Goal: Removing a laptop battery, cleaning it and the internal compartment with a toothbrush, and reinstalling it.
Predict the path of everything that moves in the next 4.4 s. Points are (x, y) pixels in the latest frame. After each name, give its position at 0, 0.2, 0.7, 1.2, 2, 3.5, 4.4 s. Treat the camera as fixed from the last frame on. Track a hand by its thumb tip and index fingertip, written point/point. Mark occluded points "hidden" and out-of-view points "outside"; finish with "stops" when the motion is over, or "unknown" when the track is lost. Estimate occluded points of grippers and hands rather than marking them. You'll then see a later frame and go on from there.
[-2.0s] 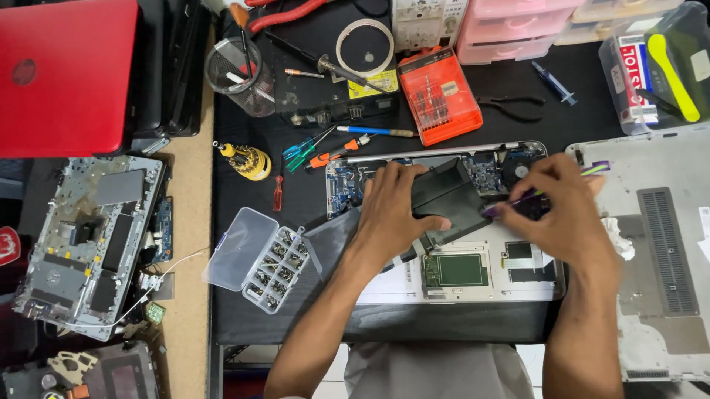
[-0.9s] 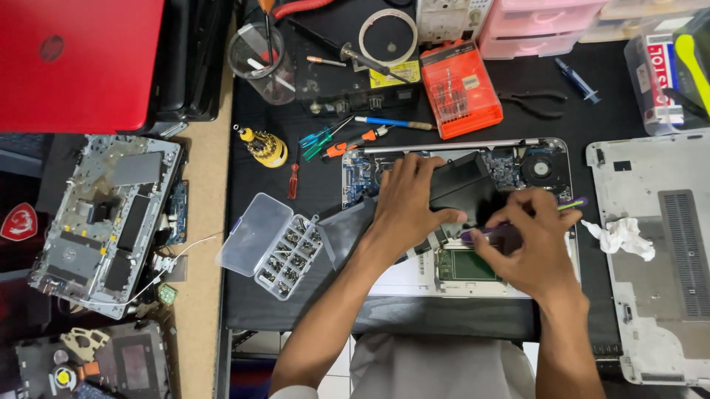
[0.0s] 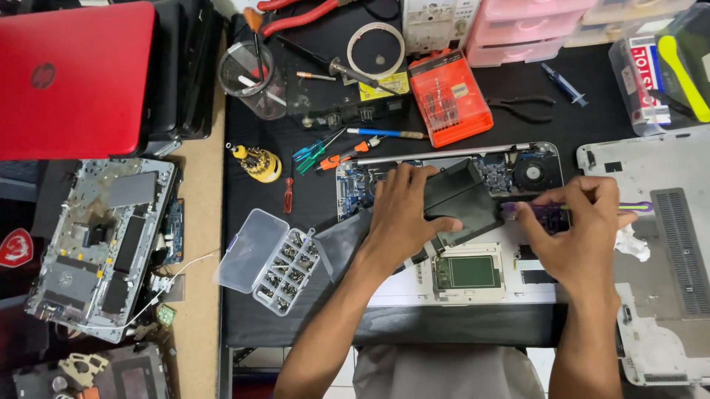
purple and green toothbrush: (577, 207) (574, 204) (559, 195) (567, 191) (571, 191) (512, 226) (501, 228)
left hand: (465, 222)/(436, 170) (467, 223)/(436, 171) (464, 221)/(437, 172) (466, 220)/(436, 170) (464, 221)/(436, 170) (445, 219)/(434, 172) (445, 219)/(437, 173)
right hand: (523, 207)/(538, 204) (514, 215)/(532, 208) (510, 203)/(521, 198) (519, 195)/(529, 191) (522, 193)/(533, 188) (475, 245)/(482, 237) (460, 252)/(467, 242)

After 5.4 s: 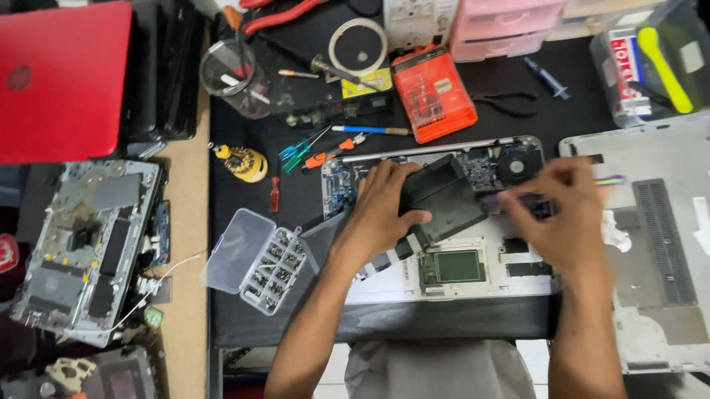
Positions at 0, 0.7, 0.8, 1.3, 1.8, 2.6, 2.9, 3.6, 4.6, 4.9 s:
flat black laptop battery: (394, 222) (395, 223) (394, 219) (408, 221) (410, 223) (411, 220) (411, 221) (408, 223) (418, 221) (418, 220)
purple and green toothbrush: (552, 191) (543, 188) (565, 183) (448, 239) (438, 242) (414, 254) (444, 247) (507, 232) (399, 240) (394, 242)
left hand: (435, 210)/(420, 166) (436, 210)/(420, 167) (433, 212)/(424, 166) (405, 238)/(400, 177) (411, 235)/(403, 188) (407, 230)/(403, 184) (408, 233)/(402, 185) (408, 230)/(407, 191) (378, 247)/(373, 185) (376, 246)/(373, 183)
right hand: (503, 196)/(512, 188) (496, 191)/(506, 184) (514, 183)/(525, 183) (412, 255)/(414, 251) (403, 263)/(405, 260) (381, 271)/(386, 268) (410, 265)/(412, 264) (463, 249)/(467, 231) (373, 267)/(373, 265) (370, 263)/(370, 260)

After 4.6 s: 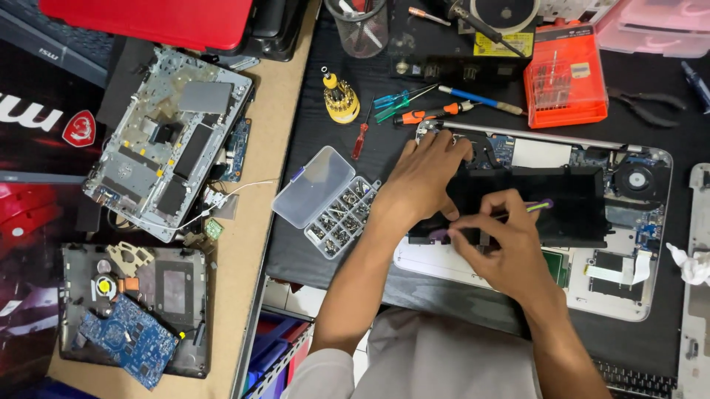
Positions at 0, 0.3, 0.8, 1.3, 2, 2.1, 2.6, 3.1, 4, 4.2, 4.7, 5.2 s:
purple and green toothbrush: (490, 219) (484, 220) (469, 219) (474, 215) (466, 230) (464, 245) (636, 173) (569, 158) (515, 148) (518, 144) (513, 147) (548, 153)
left hand: (452, 222)/(465, 157) (448, 220)/(465, 155) (440, 199)/(467, 154) (440, 201)/(466, 149) (447, 217)/(464, 152) (449, 218)/(465, 151) (449, 235)/(456, 179) (453, 238)/(475, 178) (451, 218)/(471, 142) (450, 218)/(471, 142) (449, 218)/(471, 141) (455, 213)/(474, 152)
right hand: (451, 239)/(453, 237) (449, 235)/(451, 232) (434, 228)/(436, 228) (431, 215)/(436, 223) (433, 238)/(435, 242) (434, 259)/(434, 262) (585, 176)/(591, 158) (522, 169)/(533, 167) (482, 162)/(491, 155) (483, 158)/(491, 153) (478, 164)/(486, 160) (497, 188)/(506, 159)

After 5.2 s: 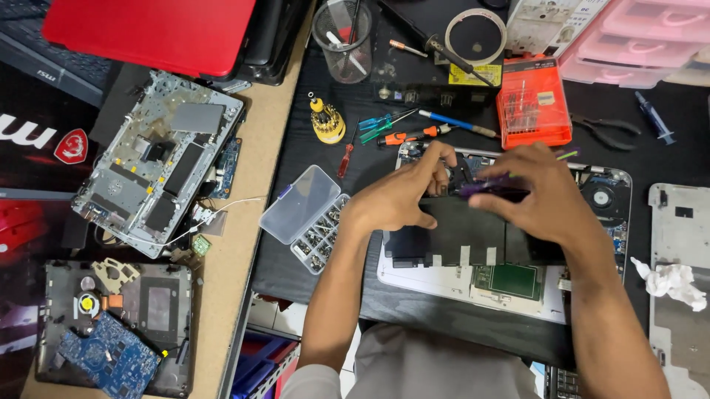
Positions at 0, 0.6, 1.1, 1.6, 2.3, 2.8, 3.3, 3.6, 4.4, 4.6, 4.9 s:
flat black laptop battery: (479, 231) (512, 212) (478, 264) (479, 259) (513, 184) (493, 242) (494, 238) (481, 241) stops
purple and green toothbrush: (516, 174) (609, 217) (630, 201) (622, 164) (672, 223) (632, 228) (631, 233) (641, 221) (609, 209) stops
left hand: (433, 230)/(449, 173) (445, 183)/(444, 144) (468, 207)/(456, 208) (474, 203)/(486, 183) (417, 140)/(401, 133) (482, 175)/(465, 157) (541, 219)/(521, 217) (529, 213)/(507, 210) (537, 220)/(525, 192) (536, 220)/(539, 180) (534, 223)/(541, 180)
right hand: (472, 206)/(479, 179) (568, 207)/(571, 214) (619, 188)/(599, 209) (562, 153)/(578, 165) (685, 249)/(634, 205) (573, 217)/(579, 237) (620, 211)/(588, 218) (632, 227)/(630, 207) (559, 203)/(576, 208) stops

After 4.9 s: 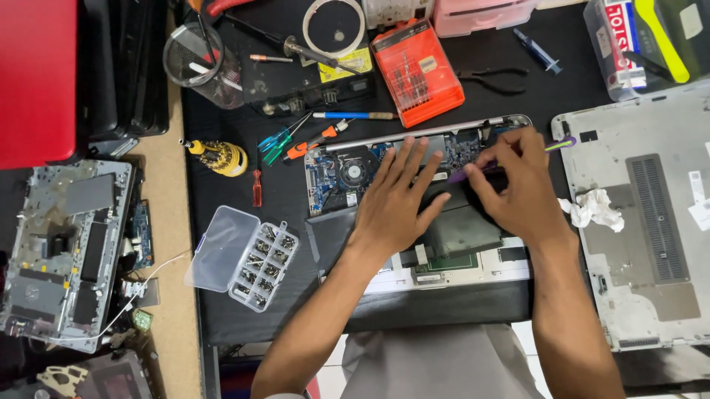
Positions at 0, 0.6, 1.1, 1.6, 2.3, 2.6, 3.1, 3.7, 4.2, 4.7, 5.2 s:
purple and green toothbrush: (511, 160) (574, 184) (564, 192) (561, 200) (545, 236) (545, 241) (645, 177) (607, 152) (595, 128) (440, 100) (437, 103)
left hand: (449, 194)/(441, 151) (477, 247)/(479, 201) (480, 247)/(484, 202) (481, 250)/(481, 203) (451, 267)/(476, 221) (448, 271)/(475, 220) (467, 258)/(478, 194) (466, 269)/(475, 198) (466, 261)/(479, 190) (455, 263)/(475, 201) (456, 272)/(474, 204)
right hand: (465, 167)/(482, 167) (538, 177)/(545, 177) (514, 218)/(520, 211) (511, 228)/(515, 218) (498, 240)/(506, 233) (496, 241)/(504, 238) (613, 176)/(614, 164) (575, 182)/(567, 158) (586, 140)/(585, 123) (446, 105)/(443, 99) (506, 218)/(511, 190)

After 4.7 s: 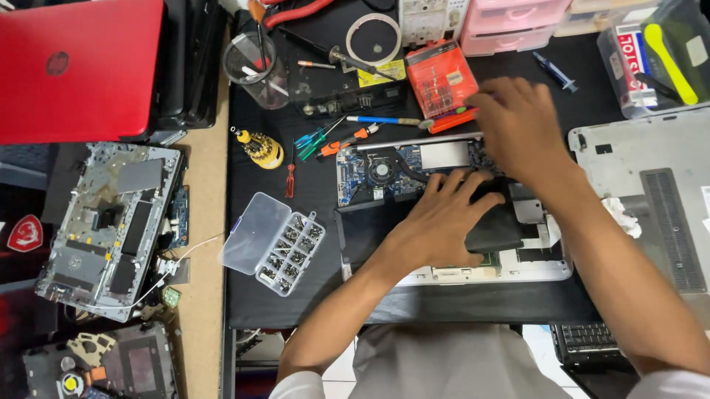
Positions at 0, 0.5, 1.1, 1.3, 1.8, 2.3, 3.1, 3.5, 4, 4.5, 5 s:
flat black laptop battery: (430, 224) (430, 226) (485, 222) (355, 217) (427, 256) (485, 248) (460, 251) (456, 245) stops
left hand: (477, 258)/(499, 200) (478, 267)/(499, 201) (501, 296)/(529, 158) (417, 278)/(315, 113) (414, 339)/(296, 231) (398, 309)/(377, 220) (383, 293)/(373, 222) (383, 287)/(379, 230) (383, 281)/(377, 228) (384, 281)/(378, 225) (391, 321)/(415, 242)
right hand: (475, 112)/(473, 106) (530, 213)/(535, 188) (588, 271)/(562, 234) (546, 262)/(505, 233) (530, 256)/(519, 247) (574, 261)/(598, 237) (539, 264)/(561, 243) (529, 260)/(552, 229) (539, 264)/(547, 247) (511, 279)/(514, 247) (514, 271)/(509, 236)

